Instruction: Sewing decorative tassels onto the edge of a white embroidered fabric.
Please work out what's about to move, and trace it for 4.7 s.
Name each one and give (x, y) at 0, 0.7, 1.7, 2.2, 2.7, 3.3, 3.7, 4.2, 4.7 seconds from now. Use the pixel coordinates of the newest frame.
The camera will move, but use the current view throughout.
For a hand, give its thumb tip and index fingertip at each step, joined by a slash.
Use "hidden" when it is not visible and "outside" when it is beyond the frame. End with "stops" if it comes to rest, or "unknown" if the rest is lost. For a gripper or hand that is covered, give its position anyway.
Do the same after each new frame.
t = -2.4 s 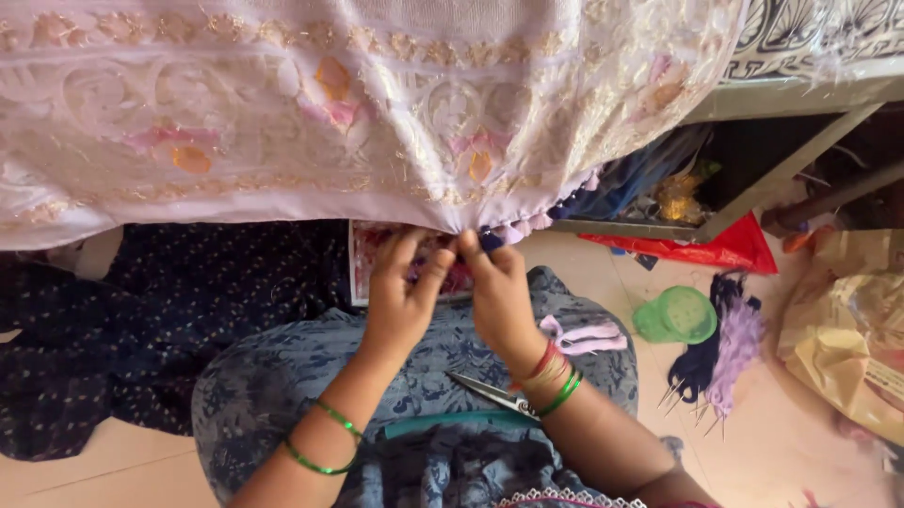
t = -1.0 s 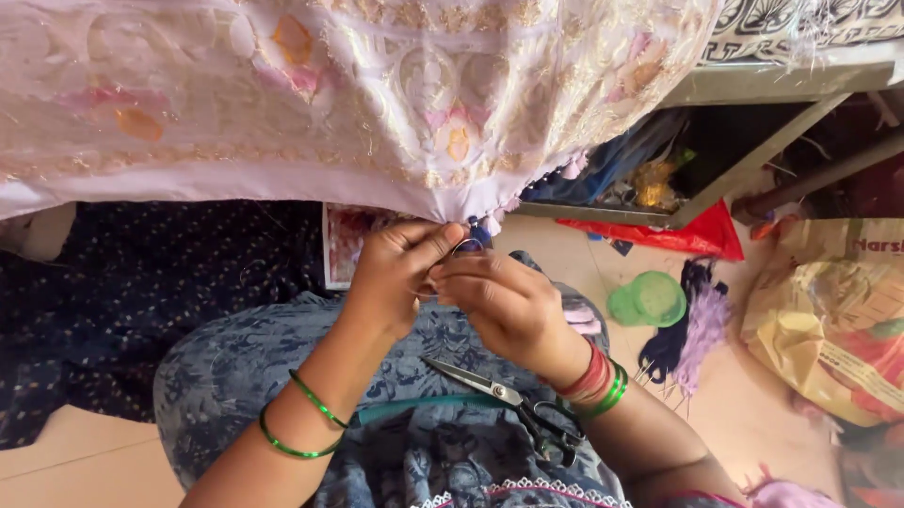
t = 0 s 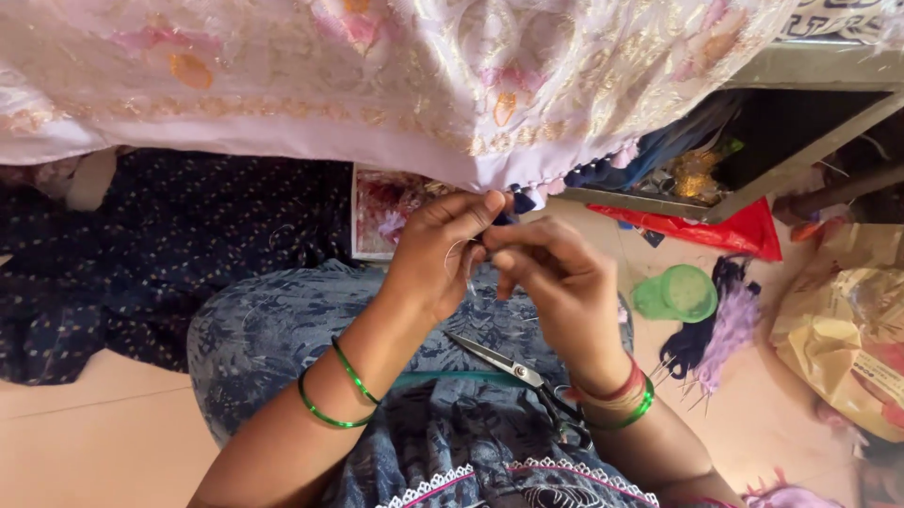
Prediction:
white embroidered fabric: (388, 73) (391, 80) (394, 43) (391, 58) (405, 48) (397, 54) (391, 47) (392, 55) (390, 62)
navy thread tassel: (489, 229) (484, 229) (441, 204) (441, 206) (443, 203) (439, 210) (447, 207) (449, 203) (450, 199)
thin white thread: (458, 254) (452, 260) (456, 246) (462, 230) (468, 214) hidden hidden hidden hidden
left hand: (488, 198)/(502, 203) (486, 198)/(499, 208) (462, 203)/(474, 194) (465, 201)/(463, 202) (456, 202)/(455, 195) (459, 208)/(453, 202) (449, 208)/(450, 196) (450, 196)/(446, 184) (454, 207)/(441, 201)
right hand: (504, 256)/(496, 241) (502, 262)/(503, 250) (456, 202)/(436, 186) (457, 164)/(449, 137) (510, 239)/(483, 227) (458, 194)/(440, 161) (514, 229)/(489, 208) (448, 177)/(447, 170) (473, 193)/(471, 196)

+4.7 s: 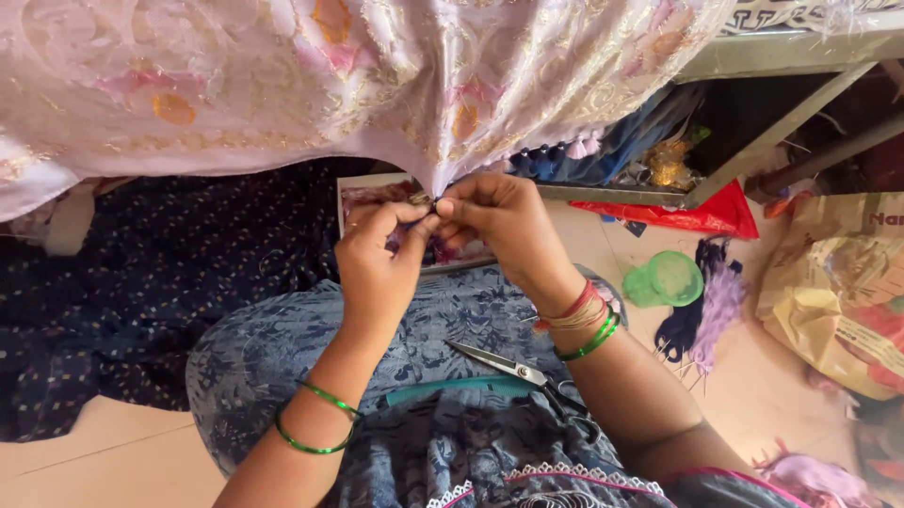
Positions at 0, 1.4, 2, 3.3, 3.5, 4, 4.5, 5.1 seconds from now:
navy thread tassel: (425, 210) (429, 206) (437, 208) (422, 214) (441, 217) (443, 215) (444, 214) (458, 194)
thin white thread: hidden hidden (446, 206) hidden hidden (451, 206) (446, 202) (463, 199)
left hand: (430, 218)/(417, 213) (445, 218)/(434, 215) (446, 227)/(444, 221) (428, 229)/(422, 223) (440, 236)/(438, 232) (452, 231)/(437, 224) (433, 204)/(422, 203) (455, 199)/(453, 196)
right hand: (447, 202)/(445, 205) (447, 204)/(450, 204) (477, 176)/(470, 172) (460, 211)/(446, 212) (458, 169)/(440, 157) (466, 222)/(467, 220) (470, 209)/(466, 201) (475, 225)/(465, 211)

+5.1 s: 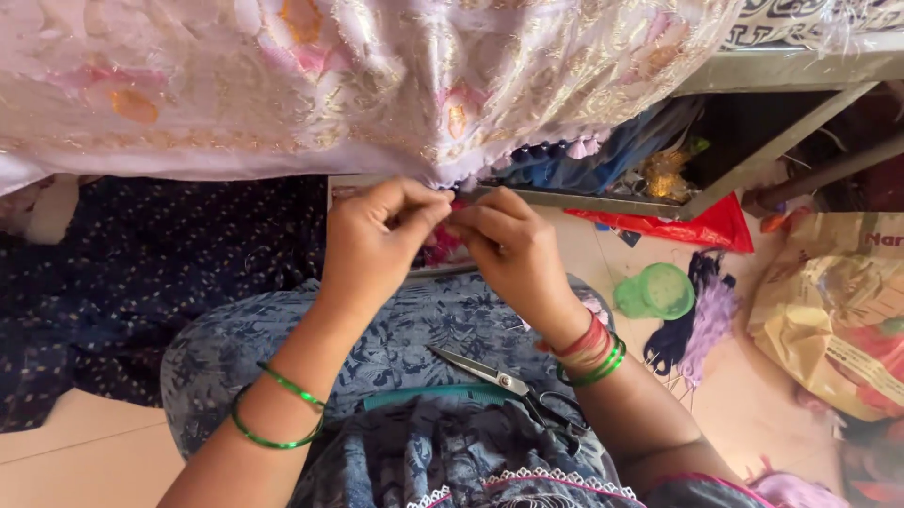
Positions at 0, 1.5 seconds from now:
navy thread tassel: (446, 200) (452, 218)
left hand: (444, 205)/(441, 202) (444, 220)/(436, 220)
right hand: (464, 232)/(454, 218) (504, 198)/(517, 165)

